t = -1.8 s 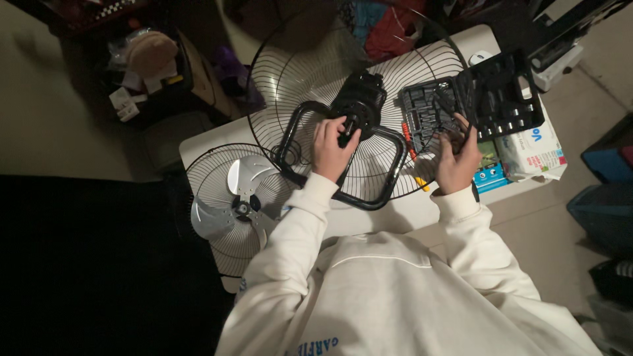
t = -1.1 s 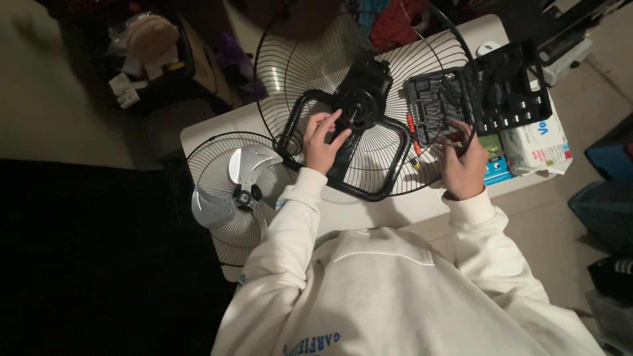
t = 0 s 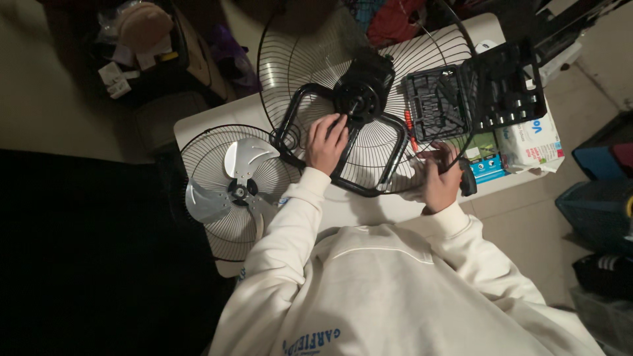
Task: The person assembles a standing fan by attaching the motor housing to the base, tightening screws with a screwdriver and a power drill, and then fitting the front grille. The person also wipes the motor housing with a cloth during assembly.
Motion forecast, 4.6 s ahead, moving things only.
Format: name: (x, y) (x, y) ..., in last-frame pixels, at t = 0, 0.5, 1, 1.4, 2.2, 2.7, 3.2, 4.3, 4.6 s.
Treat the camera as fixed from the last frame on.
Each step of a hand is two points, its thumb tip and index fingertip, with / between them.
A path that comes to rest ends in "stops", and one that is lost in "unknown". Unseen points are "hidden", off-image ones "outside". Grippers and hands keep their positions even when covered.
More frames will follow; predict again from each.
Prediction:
white wiping cloth: (415, 184) (439, 168) (437, 165) (441, 161) (452, 148) (466, 136) (509, 145) (447, 106) (455, 77)
left hand: (344, 130)/(343, 118) (356, 139)/(354, 117) (352, 139)/(353, 116) (352, 138)/(353, 116) (353, 134)/(353, 114) (354, 119)/(349, 119) (355, 119)/(351, 95) (366, 109)/(360, 96) (365, 105)/(358, 93)
right hand: (430, 160)/(436, 143) (459, 141)/(457, 123) (458, 143)/(458, 127) (457, 134)/(460, 119) (460, 122)/(458, 109) (458, 127)/(466, 117) (517, 149)/(533, 143) (396, 127)/(410, 93) (411, 100)/(426, 68)

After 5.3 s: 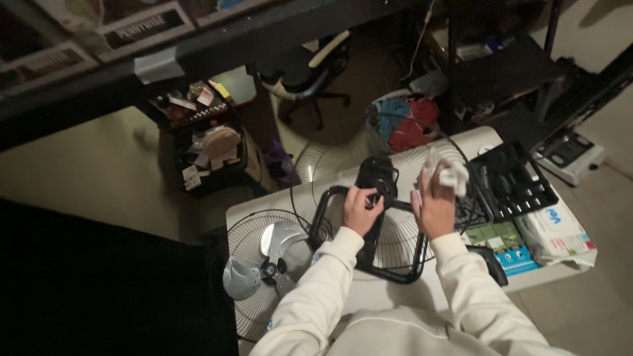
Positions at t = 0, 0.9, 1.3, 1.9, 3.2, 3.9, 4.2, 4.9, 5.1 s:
white wiping cloth: (447, 173) (408, 177) (401, 160) (371, 186) (349, 167) (403, 205) (439, 171) (451, 184) (445, 184)
right hand: (414, 194)/(424, 171) (406, 202)/(400, 175) (402, 200)/(395, 176) (383, 208)/(373, 193) (366, 202)/(358, 179) (391, 229)/(395, 208) (416, 192)/(421, 171) (438, 197)/(438, 189) (420, 194)/(427, 189)

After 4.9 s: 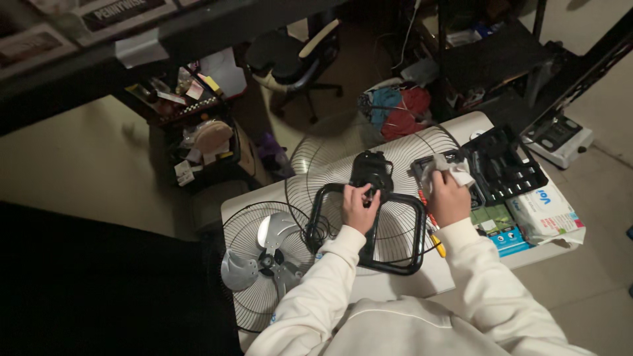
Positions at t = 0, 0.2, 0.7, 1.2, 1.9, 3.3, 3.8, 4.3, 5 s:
white wiping cloth: (445, 172) (439, 172) (440, 168) (425, 176) (419, 177) (424, 202) (425, 207) (388, 200) (387, 215)
right hand: (432, 186)/(432, 177) (414, 183)/(421, 178) (421, 182)/(426, 172) (414, 200)/(412, 190) (405, 205)/(406, 196) (420, 222)/(412, 212) (427, 233)/(417, 221) (382, 221)/(378, 213) (387, 226)/(383, 217)

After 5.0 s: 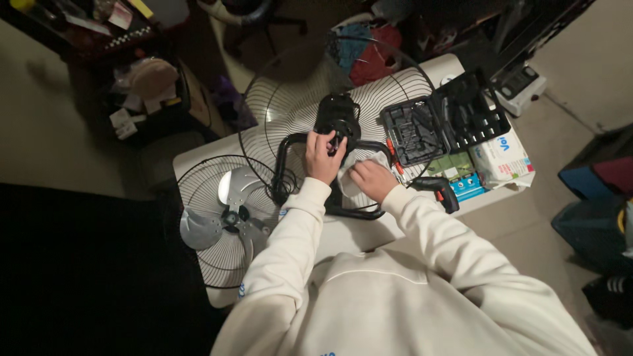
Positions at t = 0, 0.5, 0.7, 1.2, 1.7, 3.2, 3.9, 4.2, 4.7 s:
white wiping cloth: (358, 173) (338, 193) (350, 158) (344, 198) (334, 212) (276, 89) (310, 117) (322, 121) (276, 128)
left hand: (345, 139)/(333, 134) (344, 140)/(338, 132) (344, 144)/(338, 133) (345, 143)/(338, 135) (345, 143)/(337, 134) (343, 140)/(335, 136) (338, 152)/(328, 140) (319, 135)/(316, 122) (275, 134)/(272, 130)
right hand: (359, 184)/(354, 176) (349, 202)/(343, 194) (348, 186)/(343, 178) (346, 214)/(339, 205) (351, 212)/(345, 207) (292, 90)/(282, 86) (329, 140)/(309, 130) (336, 153)/(328, 140) (340, 148)/(329, 140)

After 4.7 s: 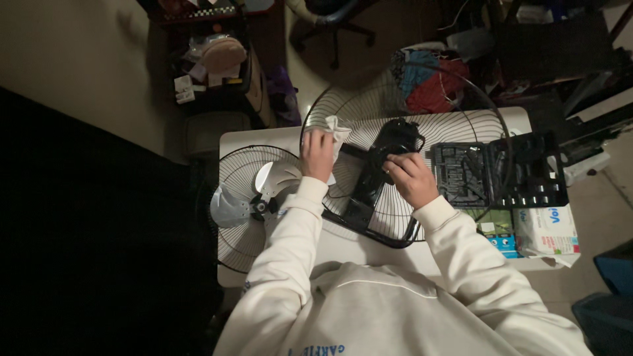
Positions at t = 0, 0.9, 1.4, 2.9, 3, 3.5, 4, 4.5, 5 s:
white wiping cloth: (333, 136) (337, 165) (359, 188) (366, 176) (361, 177) (328, 172) (318, 158) (347, 159) (334, 156)
left hand: (330, 142)/(329, 137) (334, 164)/(335, 156) (356, 188)/(355, 182) (362, 179)/(368, 172) (355, 182)/(360, 176) (323, 176)/(322, 173) (308, 158)/(306, 150) (340, 157)/(341, 151) (334, 154)/(336, 147)

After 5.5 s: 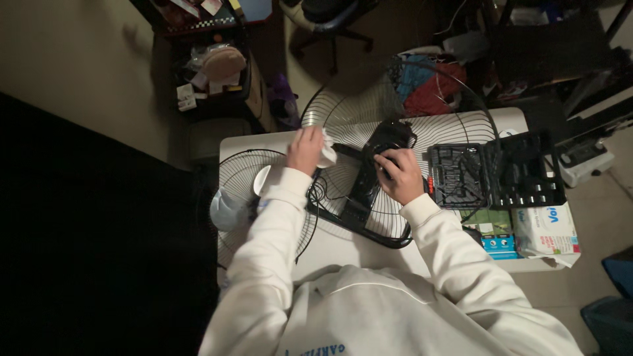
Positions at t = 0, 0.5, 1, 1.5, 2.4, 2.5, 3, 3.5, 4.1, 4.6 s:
black fan with motor housing, base and rear grille: (385, 155) (387, 154) (386, 156) (386, 157) (388, 153) (388, 153) (387, 151) (389, 149) (393, 152) (414, 146)
white wiping cloth: (324, 149) (363, 147) (327, 132) (359, 166) (357, 167) (358, 169) (344, 196) (363, 209) (342, 232) (340, 225)
left hand: (318, 140)/(319, 128) (366, 160)/(372, 152) (322, 128)/(325, 114) (358, 179)/(363, 175) (367, 187)/(371, 179) (367, 189)/(371, 183) (345, 213)/(351, 208) (376, 228)/(377, 227) (339, 232)/(340, 223) (284, 212)/(273, 207)
right hand: (380, 167)/(377, 157) (380, 169)/(377, 157) (381, 168)/(378, 158) (379, 167)/(377, 158) (379, 166)/(377, 157) (379, 167)/(378, 157) (382, 166)/(379, 156) (384, 165)/(382, 154) (402, 183)/(400, 170) (343, 233)/(335, 227)

